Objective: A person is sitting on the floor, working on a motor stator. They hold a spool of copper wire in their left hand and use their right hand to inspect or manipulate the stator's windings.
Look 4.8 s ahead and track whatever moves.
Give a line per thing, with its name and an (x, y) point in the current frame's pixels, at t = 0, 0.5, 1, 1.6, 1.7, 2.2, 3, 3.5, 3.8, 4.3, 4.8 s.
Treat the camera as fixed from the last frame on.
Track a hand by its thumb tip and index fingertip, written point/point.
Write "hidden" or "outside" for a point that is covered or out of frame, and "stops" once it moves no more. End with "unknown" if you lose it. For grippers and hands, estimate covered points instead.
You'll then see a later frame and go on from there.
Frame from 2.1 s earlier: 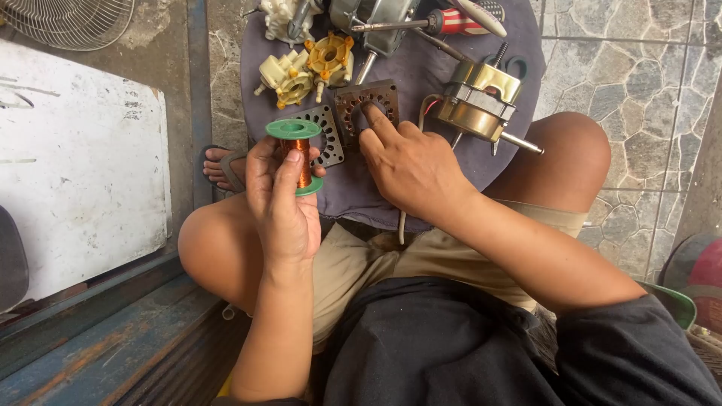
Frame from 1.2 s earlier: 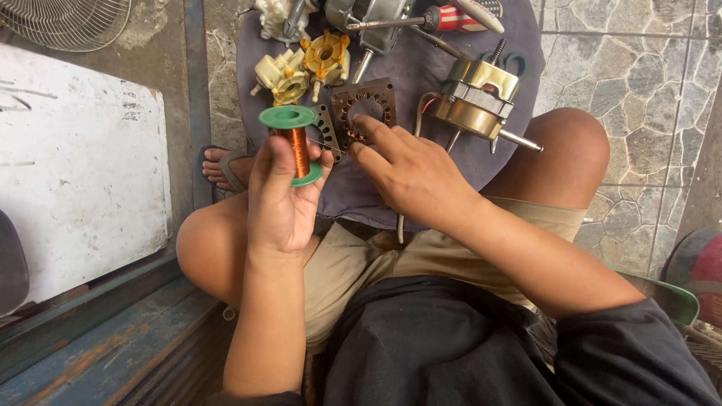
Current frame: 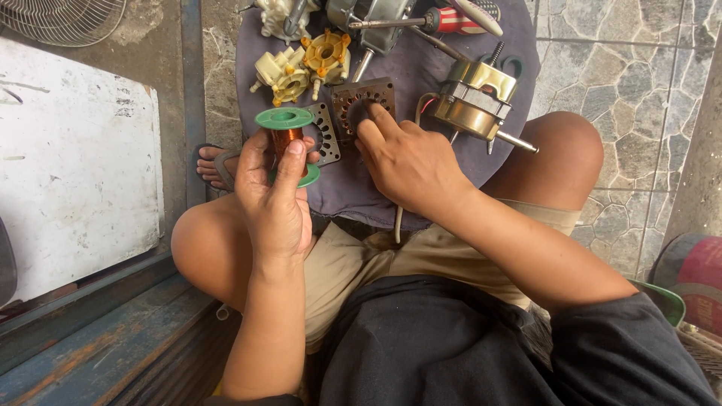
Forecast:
green spool of copper wire: (289, 145) (276, 145) (273, 143) (276, 146) (275, 149) (333, 192) (293, 123) (294, 124) (283, 113) (259, 106) (260, 103)
left hand: (301, 143)/(285, 127) (289, 141)/(267, 130) (285, 138)/(264, 124) (291, 140)/(271, 131) (294, 143)/(269, 135) (326, 177)/(327, 176) (317, 117)/(288, 90) (312, 116)/(306, 111) (297, 102)/(291, 97) (277, 98)/(236, 89) (274, 93)/(236, 87)
right hand: (361, 138)/(377, 140) (362, 172)/(372, 169) (370, 166)/(384, 169) (370, 160)/(381, 158) (371, 166)/(379, 162) (366, 132)/(368, 129) (358, 156)/(364, 148) (353, 151)/(370, 146) (351, 140)/(371, 143) (353, 146)/(369, 150) (352, 150)/(369, 152)

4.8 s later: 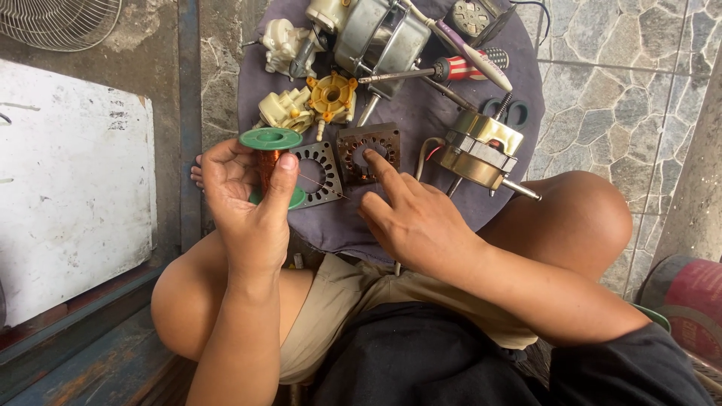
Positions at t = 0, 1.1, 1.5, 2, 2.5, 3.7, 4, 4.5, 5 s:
green spool of copper wire: (273, 166) (340, 239) (315, 191) (301, 190) (318, 193) (314, 190) (315, 191) (311, 202) (316, 202)
left hand: (289, 157)/(248, 148) (311, 199)/(337, 211) (341, 188)/(298, 149) (303, 191)/(275, 146) (334, 186)/(324, 178) (309, 190)/(315, 165) (309, 191)/(316, 168) (309, 207)/(313, 179) (310, 208)/(316, 174)
right hand: (363, 204)/(379, 207) (375, 187)/(384, 187) (380, 201)/(378, 201) (367, 206)/(369, 199) (374, 222)/(376, 218) (378, 192)/(366, 177) (379, 185)/(372, 177) (379, 134)/(379, 141) (398, 158)/(404, 138)

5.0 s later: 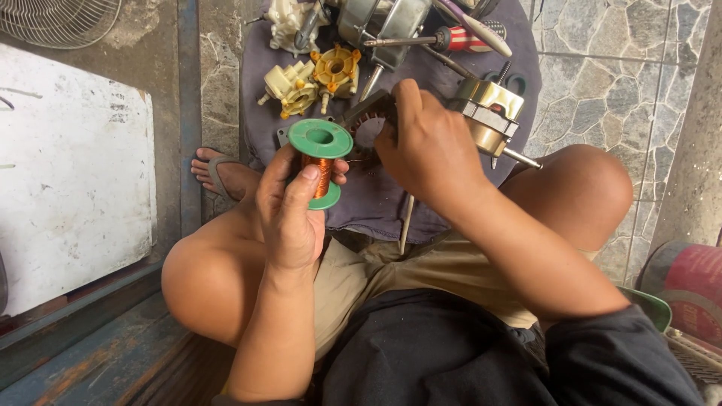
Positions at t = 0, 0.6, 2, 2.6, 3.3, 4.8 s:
green spool of copper wire: (319, 165) (325, 165) (339, 170) (331, 169) (316, 162) (339, 156)
left hand: (314, 168)/(320, 139) (319, 172)/(327, 141) (339, 172)/(341, 148) (331, 169)/(330, 143) (329, 162)/(294, 138) (337, 152)/(340, 137)
right hand: (398, 130)/(403, 108) (390, 126)/(406, 90) (385, 175)/(366, 141) (377, 166)/(370, 153) (372, 181)/(363, 176) (383, 150)/(374, 135)

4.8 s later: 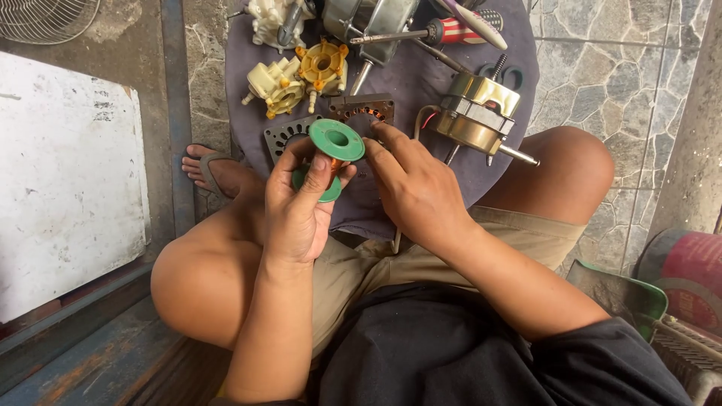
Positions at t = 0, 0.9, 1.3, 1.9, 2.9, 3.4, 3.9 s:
green spool of copper wire: (327, 160) (320, 156) (313, 158) (299, 158) (326, 179) (318, 185) (319, 181)
brown square stator with copper windings: (362, 125) (362, 125) (362, 125) (362, 125) (358, 124) (349, 124) (349, 117)
left hand: (325, 157)/(327, 140) (315, 153)/(317, 138) (309, 154)/(308, 137) (295, 154)/(293, 136) (321, 171)/(327, 150) (306, 183)/(313, 163) (305, 178)/(314, 163)
right hand: (373, 152)/(363, 137) (360, 156)/(350, 140) (370, 173)/(357, 156) (362, 171)/(363, 153) (371, 125)/(375, 92) (365, 110)/(363, 96) (361, 109)/(350, 82)

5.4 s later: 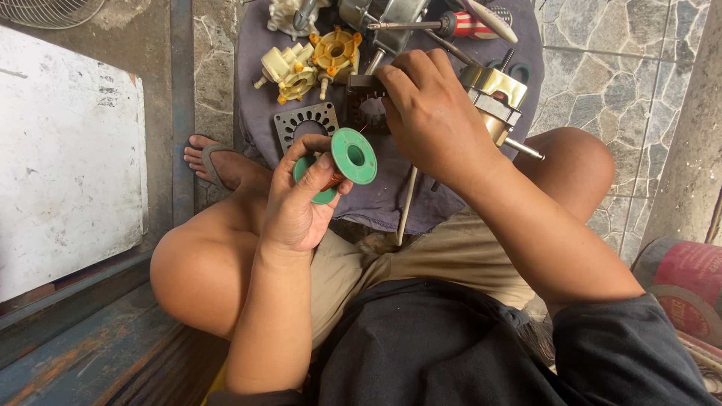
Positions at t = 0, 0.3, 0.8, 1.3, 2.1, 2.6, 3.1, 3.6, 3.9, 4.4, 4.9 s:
brown square stator with copper windings: (373, 106) (372, 107) (376, 105) (373, 108) (373, 104) (368, 106) (366, 103) (360, 106) (359, 85) stops
right hand: (393, 96)/(379, 70) (392, 102)/(380, 72) (395, 97)/(379, 72) (393, 98)/(379, 76) (388, 102)/(377, 63) (386, 96)/(372, 68) (389, 101)/(373, 66) (380, 104)/(369, 72) (383, 89)/(370, 51) (382, 91)/(373, 51) (389, 91)/(376, 52)

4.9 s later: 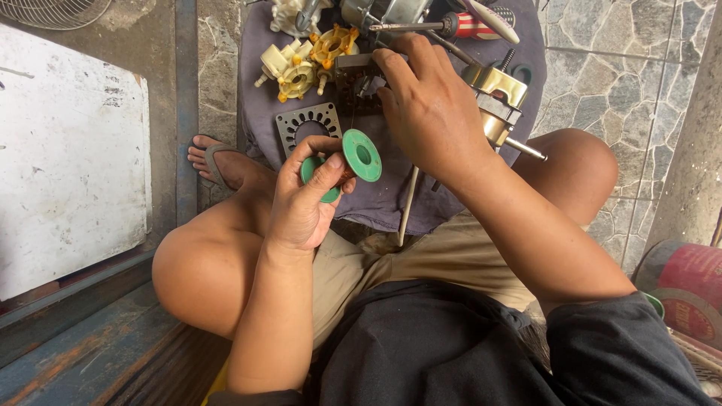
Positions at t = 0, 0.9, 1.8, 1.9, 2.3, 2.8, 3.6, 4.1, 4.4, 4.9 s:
green spool of copper wire: (342, 167) (347, 167) (335, 159) (337, 159) (330, 157) (313, 140) (297, 134) (346, 167) (326, 141) (317, 136)
left hand: (336, 163)/(343, 148) (350, 161)/(352, 144) (325, 145)/(336, 134) (326, 146)/(336, 137) (317, 145)/(328, 136) (308, 135)/(306, 123) (303, 134)/(290, 120) (358, 158)/(352, 156) (334, 143)/(326, 123) (320, 134)/(319, 119)
right hand: (392, 91)/(380, 52) (373, 134)/(356, 112) (372, 129)/(352, 102) (372, 129)/(350, 96) (378, 120)/(374, 119) (365, 128)/(365, 131) (357, 143)/(357, 144) (356, 120)/(349, 121) (362, 128)/(345, 117) (367, 116)/(363, 105)

